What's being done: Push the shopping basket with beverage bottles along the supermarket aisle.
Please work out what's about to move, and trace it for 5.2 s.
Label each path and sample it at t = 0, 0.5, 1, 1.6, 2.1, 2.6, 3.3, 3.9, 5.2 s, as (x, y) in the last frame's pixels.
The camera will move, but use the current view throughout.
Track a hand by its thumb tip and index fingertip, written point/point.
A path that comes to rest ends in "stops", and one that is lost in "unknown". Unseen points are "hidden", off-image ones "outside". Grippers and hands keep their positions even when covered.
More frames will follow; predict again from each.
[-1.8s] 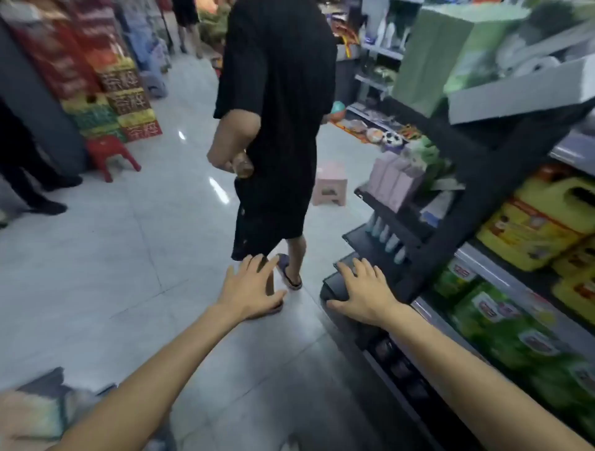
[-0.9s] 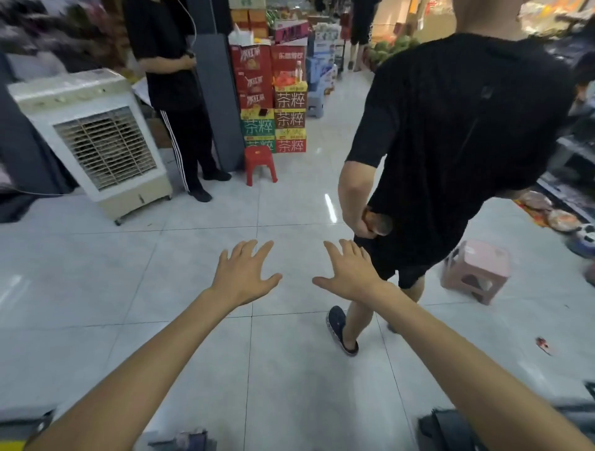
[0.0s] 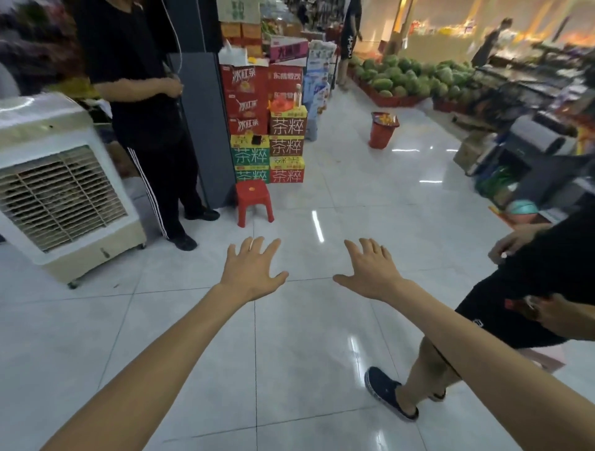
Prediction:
left hand: (287, 270)/(276, 236) (327, 180)/(320, 161) (336, 133)/(330, 119) (353, 101)/(350, 91) (368, 87)/(365, 80) (377, 79)/(375, 74) (416, 65)/(415, 60) (415, 64)/(412, 61) (398, 68)/(391, 66)
right hand: (334, 275)/(350, 240) (365, 190)/(381, 171) (365, 140)/(380, 127) (374, 107)/(386, 98) (386, 94)/(396, 88) (396, 80)/(406, 75) (431, 67)/(441, 63) (430, 63)/(437, 59) (410, 66)/(408, 64)

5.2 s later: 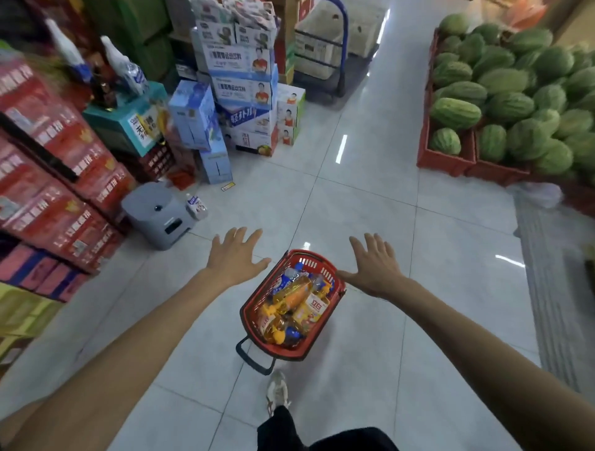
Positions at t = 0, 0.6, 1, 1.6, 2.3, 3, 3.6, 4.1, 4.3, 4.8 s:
red shopping basket: (293, 305) (293, 305) (293, 305) (293, 305) (300, 302) (305, 319) (271, 365) (210, 435) outside outside
left hand: (269, 257)/(258, 227) (275, 299)/(248, 283) (288, 311)/(264, 308) (273, 325)/(260, 335) (255, 332)/(263, 342) (264, 362)/(275, 380) outside outside outside outside
right hand: (333, 271)/(353, 235) (340, 253)/(338, 225) (328, 264)/(324, 241) (315, 265)/(316, 252) (313, 265)/(319, 260) (306, 265)/(307, 262) (242, 285)/(239, 281) (149, 353)/(148, 347) (98, 390)/(98, 385) outside

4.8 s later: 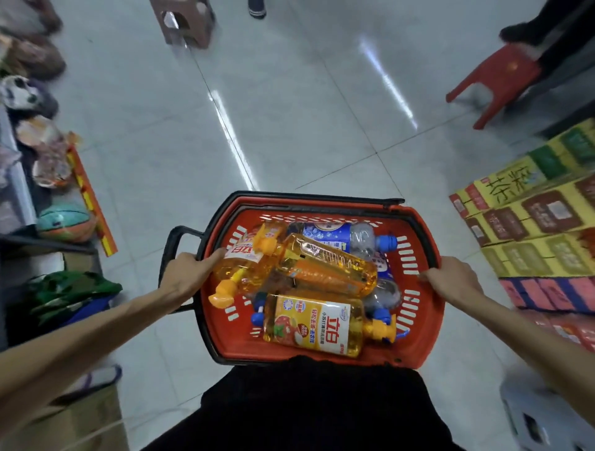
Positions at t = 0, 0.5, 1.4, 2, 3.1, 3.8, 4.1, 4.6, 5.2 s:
red shopping basket: (319, 281) (329, 146) outside outside outside outside outside outside outside
left hand: (225, 246)/(211, 275) (248, 108)/(234, 136) outside outside outside outside outside outside outside
right hand: (420, 272)/(425, 267) (409, 135)/(415, 140) outside outside outside outside outside outside outside

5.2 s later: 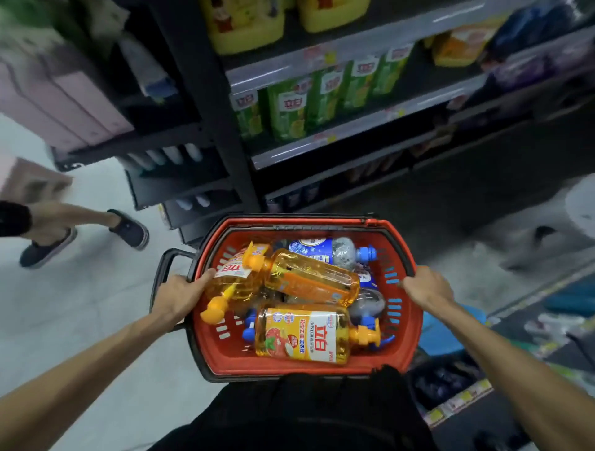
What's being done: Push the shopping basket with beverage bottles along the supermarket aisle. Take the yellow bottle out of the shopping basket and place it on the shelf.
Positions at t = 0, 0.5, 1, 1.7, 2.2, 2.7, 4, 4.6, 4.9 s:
red shopping basket: (307, 298) (279, 274) (301, 293) (280, 282) (277, 278) (279, 284) stops
yellow pump bottle: (310, 277) (310, 277) (310, 277) (310, 277) (310, 277) (269, 274) (285, 261) (284, 243) (289, 240)
left hand: (215, 267)/(198, 297) (192, 304)/(198, 338) (254, 353)/(267, 370) (253, 324)/(266, 335) (265, 315)/(263, 327) (283, 277)/(262, 279) (283, 262)/(274, 272) (301, 234)/(273, 243) (296, 229)/(280, 233)
right hand: (402, 283)/(409, 282) (334, 210)/(341, 209) (300, 221)/(300, 218) (287, 232)/(284, 228) (291, 238)/(283, 229) (281, 269)/(266, 264) (287, 263)/(278, 255) (295, 250)/(286, 237) (303, 239)/(291, 233)

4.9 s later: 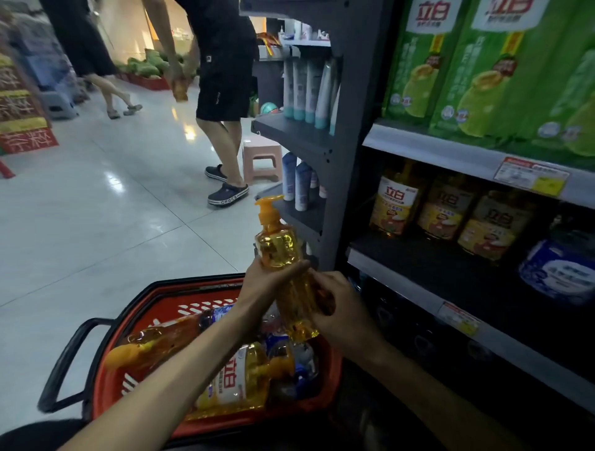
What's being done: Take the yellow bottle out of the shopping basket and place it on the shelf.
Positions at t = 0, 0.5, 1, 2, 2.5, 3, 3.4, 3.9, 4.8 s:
yellow pump bottle: (288, 279) (317, 273) (385, 258) (438, 220) (437, 215) (437, 222) stops
yellow pump bottle: (226, 381) (226, 381) (226, 381) (226, 381) (226, 381) (226, 381) (226, 381) (226, 381) (217, 370)
left hand: (313, 265)/(293, 255) (333, 262)/(328, 253) (397, 262)/(388, 243) (448, 230)/(422, 213) (438, 228)/(420, 210) (407, 241)/(395, 218) (284, 262)/(278, 233) (217, 334)/(212, 310) (234, 373)/(229, 334)
right hand: (306, 310)/(301, 269) (326, 303)/(330, 265) (369, 287)/(392, 259) (435, 236)/(462, 227) (432, 233)/(458, 226) (408, 256)/(433, 233) (308, 268)/(323, 235) (244, 342)/(247, 315) (243, 378)/(232, 324)

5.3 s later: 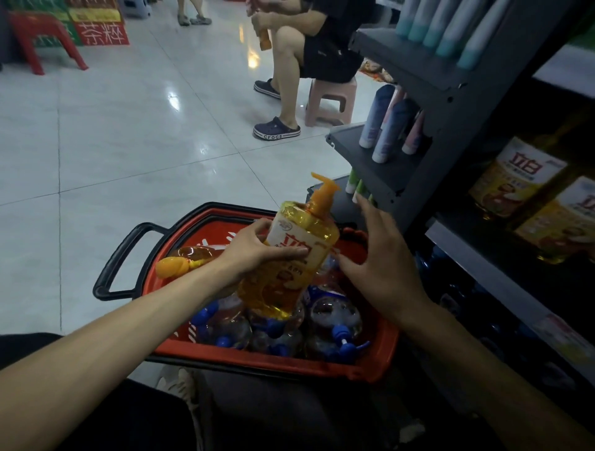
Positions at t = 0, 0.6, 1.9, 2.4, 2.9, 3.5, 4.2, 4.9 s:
yellow pump bottle: (288, 259) (394, 253) outside outside outside outside hidden hidden
left hand: (307, 254)/(288, 229) (422, 267)/(410, 223) outside outside outside (421, 270)/(423, 223) (210, 287)/(212, 254) (194, 283)/(210, 240)
right hand: (334, 252)/(354, 195) (391, 286)/(411, 245) outside outside outside (455, 274)/(488, 222) (295, 307)/(286, 267) (262, 293)/(256, 263)

